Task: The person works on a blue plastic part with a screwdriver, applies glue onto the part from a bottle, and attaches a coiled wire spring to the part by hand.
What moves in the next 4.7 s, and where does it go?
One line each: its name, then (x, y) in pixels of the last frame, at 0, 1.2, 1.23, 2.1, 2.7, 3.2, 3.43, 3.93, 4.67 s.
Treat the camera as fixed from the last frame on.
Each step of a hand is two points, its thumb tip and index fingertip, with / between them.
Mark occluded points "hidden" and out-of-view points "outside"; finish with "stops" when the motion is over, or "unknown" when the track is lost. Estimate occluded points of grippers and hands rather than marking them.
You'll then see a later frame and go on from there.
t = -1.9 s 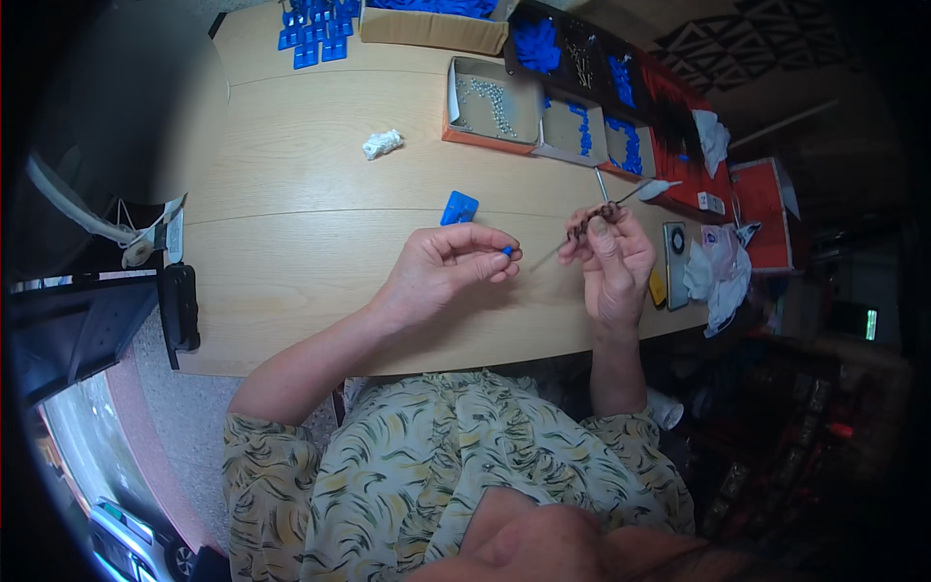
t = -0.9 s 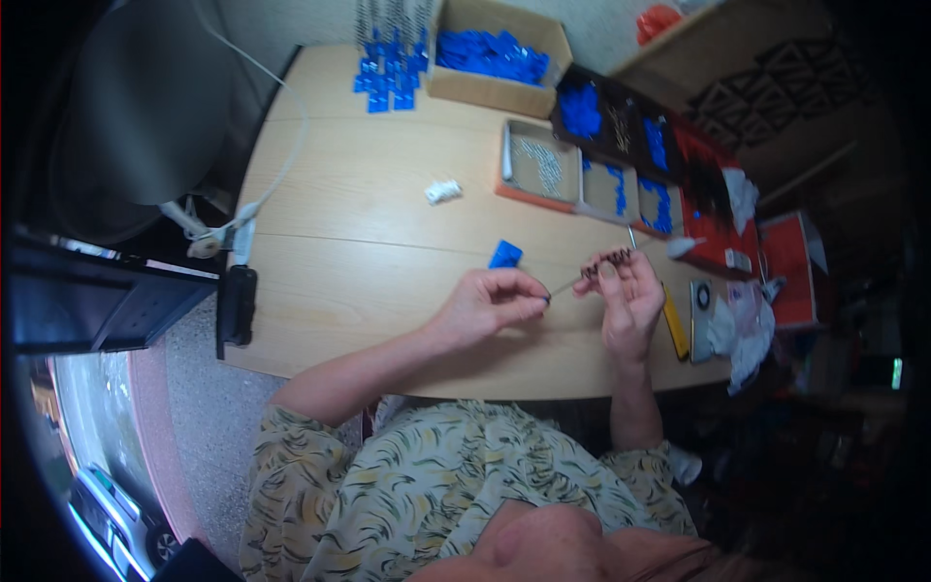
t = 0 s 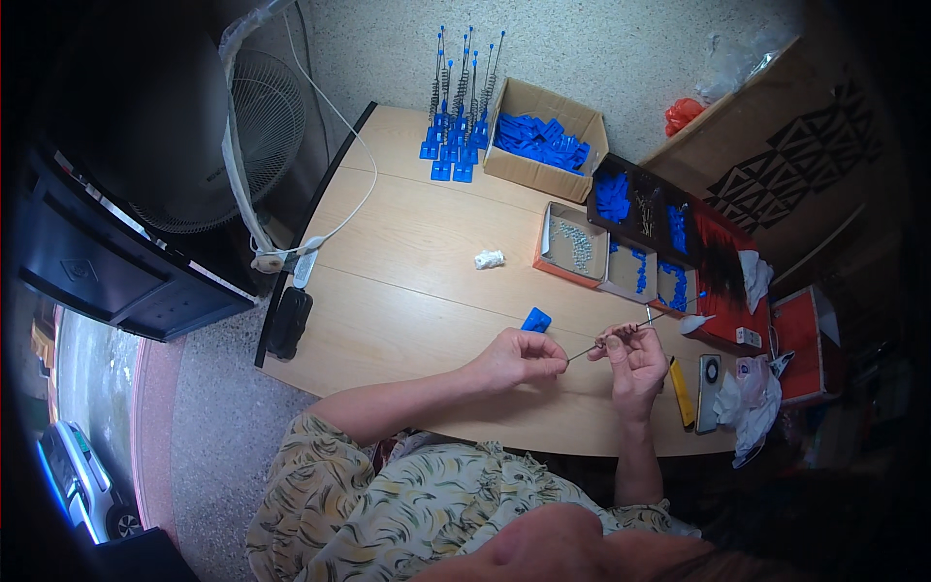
thin metal rod with coiled spring: (617, 335) (599, 333) (596, 334) (635, 307) (599, 297) (600, 294) (600, 294) (600, 294) (642, 305)
small blue plastic sleeve: hidden hidden hidden (618, 332) (586, 328) (594, 316) (594, 316) (594, 316) (628, 333)
left hand: (561, 366)/(564, 366) (563, 363)/(567, 361) (562, 363)/(566, 362) (499, 260)/(498, 270) (505, 269)/(507, 285) (503, 276)/(508, 282) (514, 282)/(516, 287) (519, 297)/(522, 290) (527, 330)/(542, 286)
right hand: (612, 339)/(616, 330) (597, 337)/(598, 332) (592, 339)/(592, 334) (630, 310)/(627, 305) (591, 303)/(591, 302) (666, 346)/(659, 335) (745, 517)/(718, 521) (611, 322)/(608, 330) (631, 311)/(636, 317)

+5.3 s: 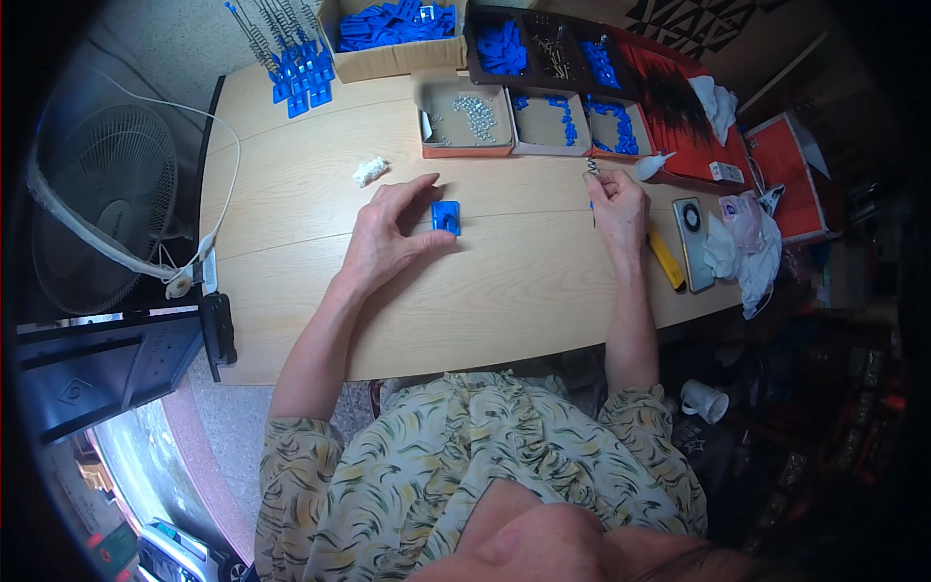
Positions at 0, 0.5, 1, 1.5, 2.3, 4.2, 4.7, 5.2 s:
square blue plastic base: (445, 218) (445, 217) (445, 217) (448, 215) (447, 212) (364, 142) (364, 151) (374, 150)
left hand: (450, 239)/(434, 177) (425, 187)/(424, 170) (418, 167)/(425, 185) (446, 219)/(447, 205) (441, 207)/(443, 199) (354, 134)/(354, 129) (352, 144)/(352, 136) (367, 147)/(368, 139)
right hand: (587, 177)/(596, 183) (586, 172)/(595, 180) (581, 165)/(587, 177) (524, 189)/(528, 189) (549, 171)/(554, 177) unknown

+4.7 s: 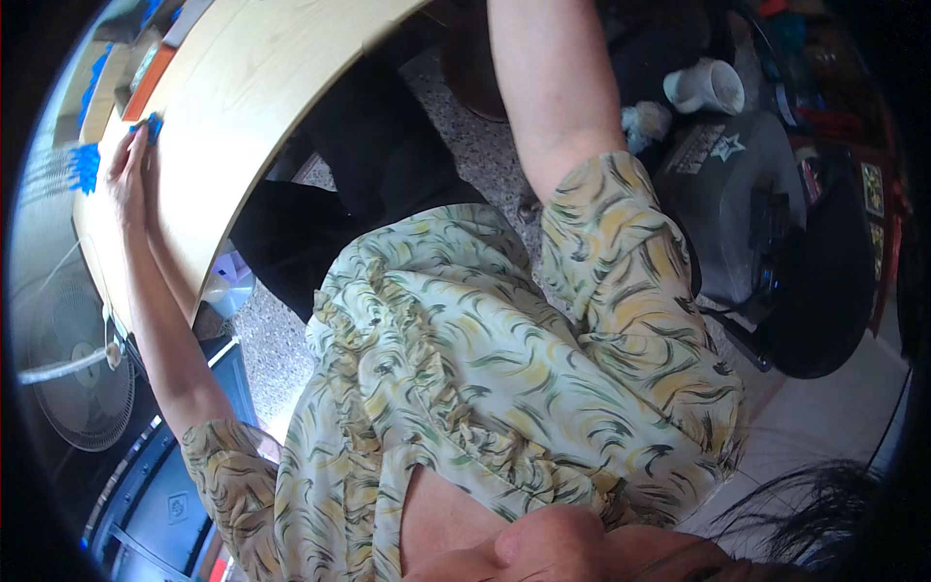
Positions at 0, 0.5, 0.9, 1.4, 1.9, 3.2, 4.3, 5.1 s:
square blue plastic base: (153, 127) (156, 118) (206, 84) (197, 109) (185, 144) stops
white glue bottle: hidden hidden outside outside (198, 35) (118, 100) (131, 99) (129, 96)
left hand: (139, 135)/(138, 128) (149, 123)/(149, 115) (196, 89)/(195, 86) (192, 116)/(187, 107) (185, 154)/(175, 144) stops

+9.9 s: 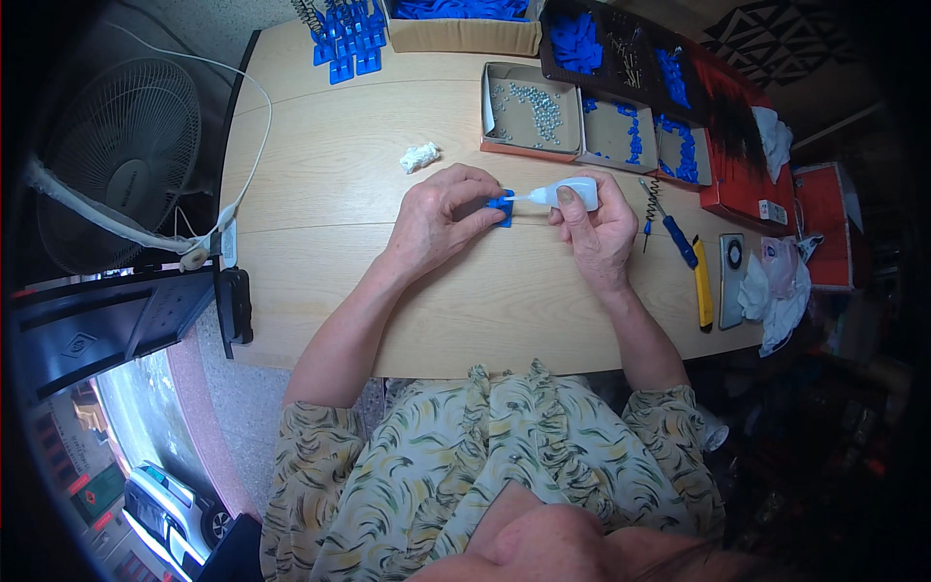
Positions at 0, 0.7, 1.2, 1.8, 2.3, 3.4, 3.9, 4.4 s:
white glue bottle: (567, 194) (574, 192) (569, 196) (569, 196) (569, 195) (727, 195) (704, 189) (707, 195)
right hand: (561, 192)/(563, 182) (563, 188)/(561, 185) (555, 197)/(556, 188) (554, 199)/(557, 185) (554, 198)/(559, 185) (726, 192)/(733, 179) (697, 194)/(714, 185) (636, 194)/(649, 195)

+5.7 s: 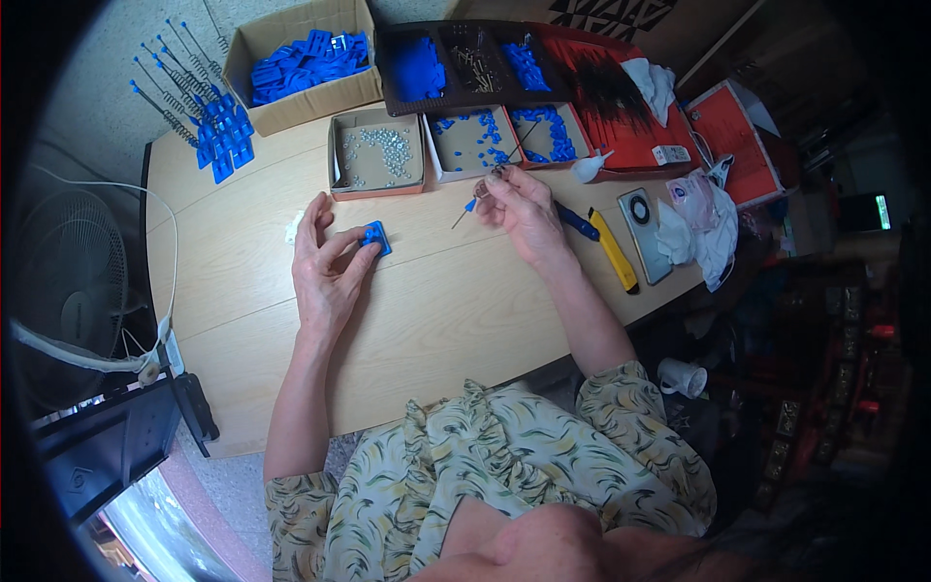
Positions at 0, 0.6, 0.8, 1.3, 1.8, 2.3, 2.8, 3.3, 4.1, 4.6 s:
thin metal rod with coiled spring: (495, 178) (468, 185) (431, 188) (387, 187) (372, 199) (351, 219) stops
small blue plastic sleeve: (470, 205) (454, 200) (426, 206) (383, 213) (375, 223) (363, 235) stops
right hand: (493, 179)/(486, 182) (492, 176)/(481, 174) (466, 175)/(456, 174) (414, 181)/(417, 173) (404, 199)/(407, 180) (390, 219)/(388, 193) stops

